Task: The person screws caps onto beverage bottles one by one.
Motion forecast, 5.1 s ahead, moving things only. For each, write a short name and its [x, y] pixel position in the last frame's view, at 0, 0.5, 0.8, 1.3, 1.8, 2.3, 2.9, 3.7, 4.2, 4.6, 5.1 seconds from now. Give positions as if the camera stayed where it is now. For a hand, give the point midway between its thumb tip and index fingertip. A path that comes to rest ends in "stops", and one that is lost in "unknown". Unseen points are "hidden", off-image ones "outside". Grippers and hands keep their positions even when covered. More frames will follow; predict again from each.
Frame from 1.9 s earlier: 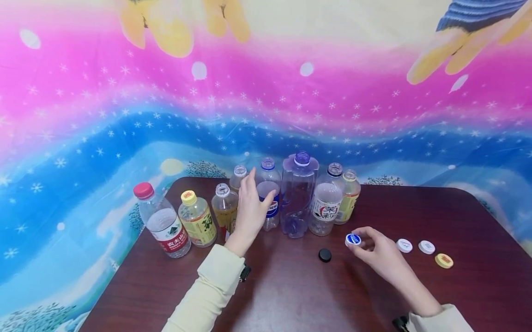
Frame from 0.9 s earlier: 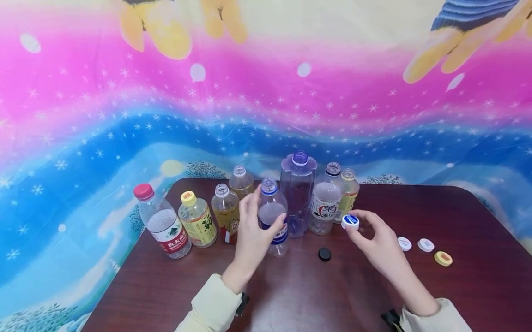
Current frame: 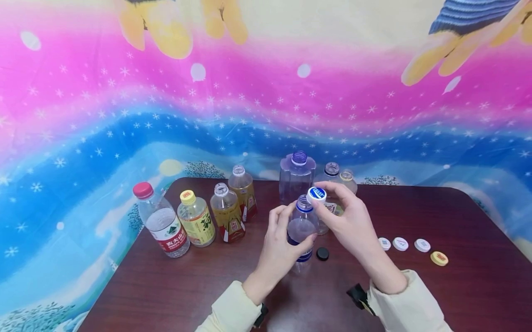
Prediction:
white cap with blue logo: [317, 195] [309, 197] stops
right hand: [317, 194] [309, 197] [307, 199] [308, 198] [309, 202] [311, 201] [308, 201] [309, 202] [306, 200] [308, 203] [304, 200]

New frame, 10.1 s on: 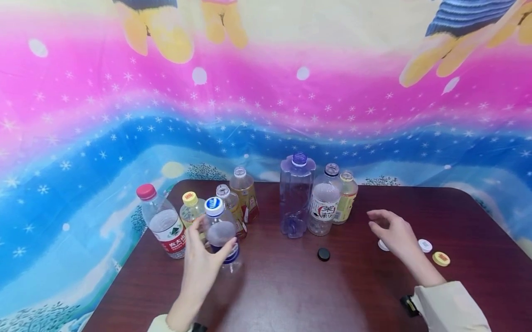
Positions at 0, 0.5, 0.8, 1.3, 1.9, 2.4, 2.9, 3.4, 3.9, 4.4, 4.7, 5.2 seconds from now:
clear Pepsi bottle with blue label: [223, 239] [196, 240] [191, 237] stops
white cap with blue logo: [214, 205] [181, 205] [175, 203] stops
small bottle with gold and red label: [231, 212] [231, 212] [231, 212] [231, 212] [231, 212] [231, 212] [231, 212] [229, 213] [233, 214] [243, 219] [261, 226] [298, 239]
white cap with gray square print: [382, 245] [382, 245] [382, 243] [382, 243] [381, 245] [382, 242] [375, 242] [375, 242] [375, 240] [374, 228] [362, 218] [325, 207]
left hand: [220, 229] [189, 228] [183, 227] [183, 227] [172, 228] [189, 233] [232, 207] [226, 202] [233, 204] [245, 211] [262, 217] [301, 230]
right hand: [373, 220] [387, 239] [388, 242] [387, 245] [387, 246] [388, 243] [380, 243] [379, 243] [379, 241] [377, 229] [366, 221] [329, 211]

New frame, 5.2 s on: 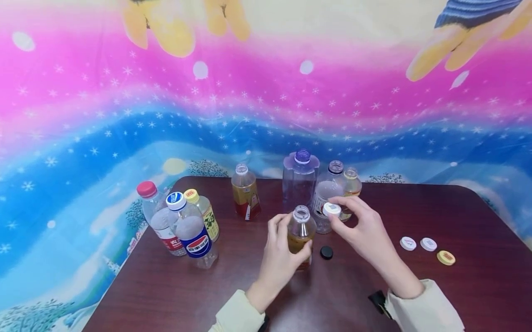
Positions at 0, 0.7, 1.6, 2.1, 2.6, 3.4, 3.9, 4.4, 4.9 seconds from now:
white cap with gray square print: [332, 209] [314, 214] stops
left hand: [304, 228] [316, 235] stops
right hand: [333, 210] [315, 215] stops

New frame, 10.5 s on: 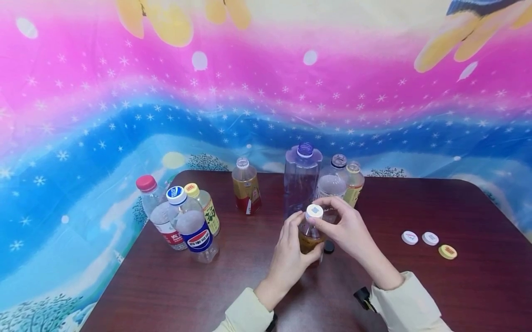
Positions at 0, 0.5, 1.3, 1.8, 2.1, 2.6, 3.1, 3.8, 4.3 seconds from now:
small bottle with gold and red label: [311, 236] [311, 237] [311, 236] [310, 237] [311, 237] [310, 238] [287, 228] [268, 206] [269, 204]
white cap with gray square print: [314, 211] [314, 212] [314, 211] [314, 212] [314, 212] [312, 213] [284, 202] [267, 181] [268, 179]
left hand: [317, 230] [317, 230] [317, 230] [317, 230] [316, 230] [315, 231] [290, 219] [270, 197] [272, 194]
right hand: [315, 212] [314, 212] [314, 212] [315, 213] [315, 213] [313, 213] [348, 197] [437, 213] [440, 233]

